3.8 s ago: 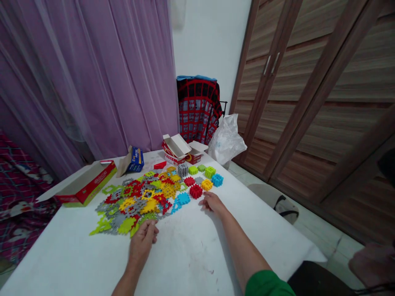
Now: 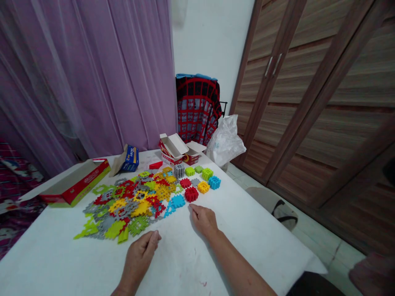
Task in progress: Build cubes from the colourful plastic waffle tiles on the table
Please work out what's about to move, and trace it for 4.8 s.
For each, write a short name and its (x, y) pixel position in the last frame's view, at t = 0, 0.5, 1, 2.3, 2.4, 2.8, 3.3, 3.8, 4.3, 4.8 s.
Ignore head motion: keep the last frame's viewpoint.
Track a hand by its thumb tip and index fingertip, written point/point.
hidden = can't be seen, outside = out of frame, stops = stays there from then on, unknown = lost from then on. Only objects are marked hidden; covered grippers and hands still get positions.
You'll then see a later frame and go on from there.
right hand: (194, 212)/(189, 208) (191, 208)/(189, 208) (194, 207)/(191, 206) (187, 196)/(193, 182) (187, 195)/(194, 182) (202, 202)/(199, 200) (190, 209)/(187, 204) (189, 206)/(187, 204) (185, 206)/(184, 197) (185, 204)/(184, 195)

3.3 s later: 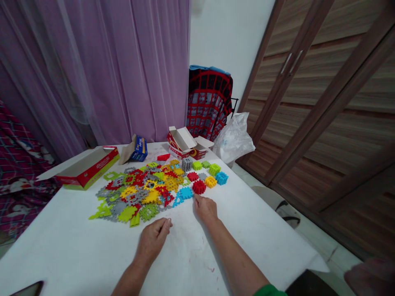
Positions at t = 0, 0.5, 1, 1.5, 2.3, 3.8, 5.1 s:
left hand: (170, 220)/(171, 231) (170, 220)/(171, 230) (170, 220)/(171, 231) (171, 221)/(171, 231) (171, 221)/(171, 230) (154, 216)/(155, 227) (138, 184)/(137, 186)
right hand: (197, 200)/(194, 196) (197, 198)/(194, 196) (193, 197)/(192, 189) (193, 196)/(191, 187) (193, 196)/(192, 187) (177, 205)/(171, 204) (174, 206)/(168, 206)

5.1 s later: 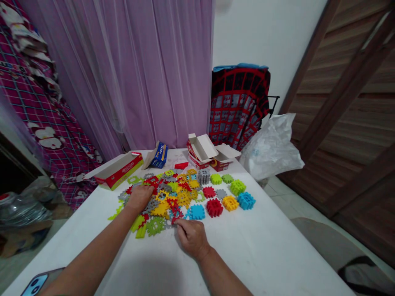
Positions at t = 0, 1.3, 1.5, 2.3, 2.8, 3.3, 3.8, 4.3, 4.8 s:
red waffle tile: (151, 184) (171, 220) (173, 220) (171, 218) (173, 218) (173, 219) (202, 206) (214, 203) (214, 205)
left hand: (152, 192)/(152, 194) (167, 225)/(164, 224) (167, 223)/(167, 225) (170, 222)/(167, 223) (172, 225)/(169, 227) (173, 225)/(170, 230) (174, 228)/(175, 228) stops
right hand: (180, 226)/(174, 224) (180, 220)/(178, 217) (182, 218)/(181, 216) (183, 222)/(182, 213) (181, 227)/(180, 217) (182, 225)/(180, 224) (208, 212)/(208, 212) (223, 210)/(223, 210) (223, 210)/(223, 210)

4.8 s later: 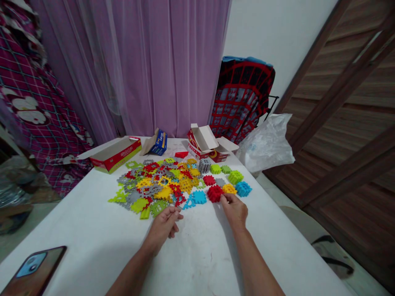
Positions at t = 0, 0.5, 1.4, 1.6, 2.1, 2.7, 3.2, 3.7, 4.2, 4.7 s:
left hand: (181, 211)/(180, 213) (181, 212)/(180, 212) (181, 212)/(179, 212) (181, 212)/(179, 213) (181, 213)/(179, 213) (182, 212)/(179, 213) (178, 210)/(178, 211) (150, 174)/(151, 169) (144, 174)/(142, 172) (139, 166)/(140, 166)
right hand: (223, 196)/(222, 196) (223, 196)/(222, 196) (225, 195)/(223, 196) (227, 195)/(225, 196) (226, 197)/(222, 197) (223, 201)/(219, 203) (218, 199)/(215, 199) (193, 204)/(188, 204) stops

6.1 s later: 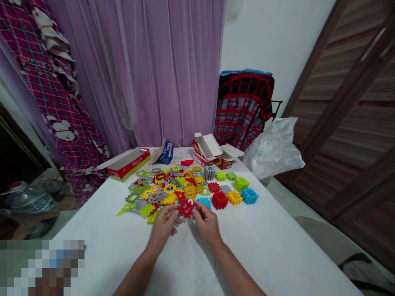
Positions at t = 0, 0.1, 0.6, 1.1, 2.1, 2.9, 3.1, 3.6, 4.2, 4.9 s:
red waffle tile: (186, 208) (186, 209) (183, 206) (187, 207) (220, 195) stops
left hand: (180, 210)/(177, 208) (180, 210)/(178, 207) (183, 205)/(181, 198) (188, 204)/(185, 196) (166, 223)/(167, 214) stops
right hand: (194, 210)/(192, 202) (194, 210)/(192, 202) (189, 214)/(189, 215) (190, 219)/(191, 203) (223, 201)/(227, 197) (221, 202)/(227, 197) (221, 202)/(227, 197) (221, 202)/(228, 196) (220, 202)/(228, 195) (233, 204)/(229, 199)

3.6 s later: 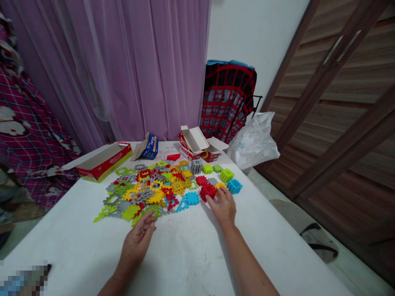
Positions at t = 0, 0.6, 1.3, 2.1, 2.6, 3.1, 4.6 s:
left hand: (155, 223)/(153, 213) (155, 223)/(153, 213) (154, 222)/(152, 213) (154, 222)/(152, 213) (154, 222)/(152, 213) (152, 217)/(151, 211) (155, 202)/(156, 202)
right hand: (209, 195)/(215, 189) (208, 196)/(216, 188) (220, 196)/(216, 191) (218, 196)/(215, 190) (219, 196)/(216, 191) (213, 196)/(209, 190) (184, 218)/(177, 216)

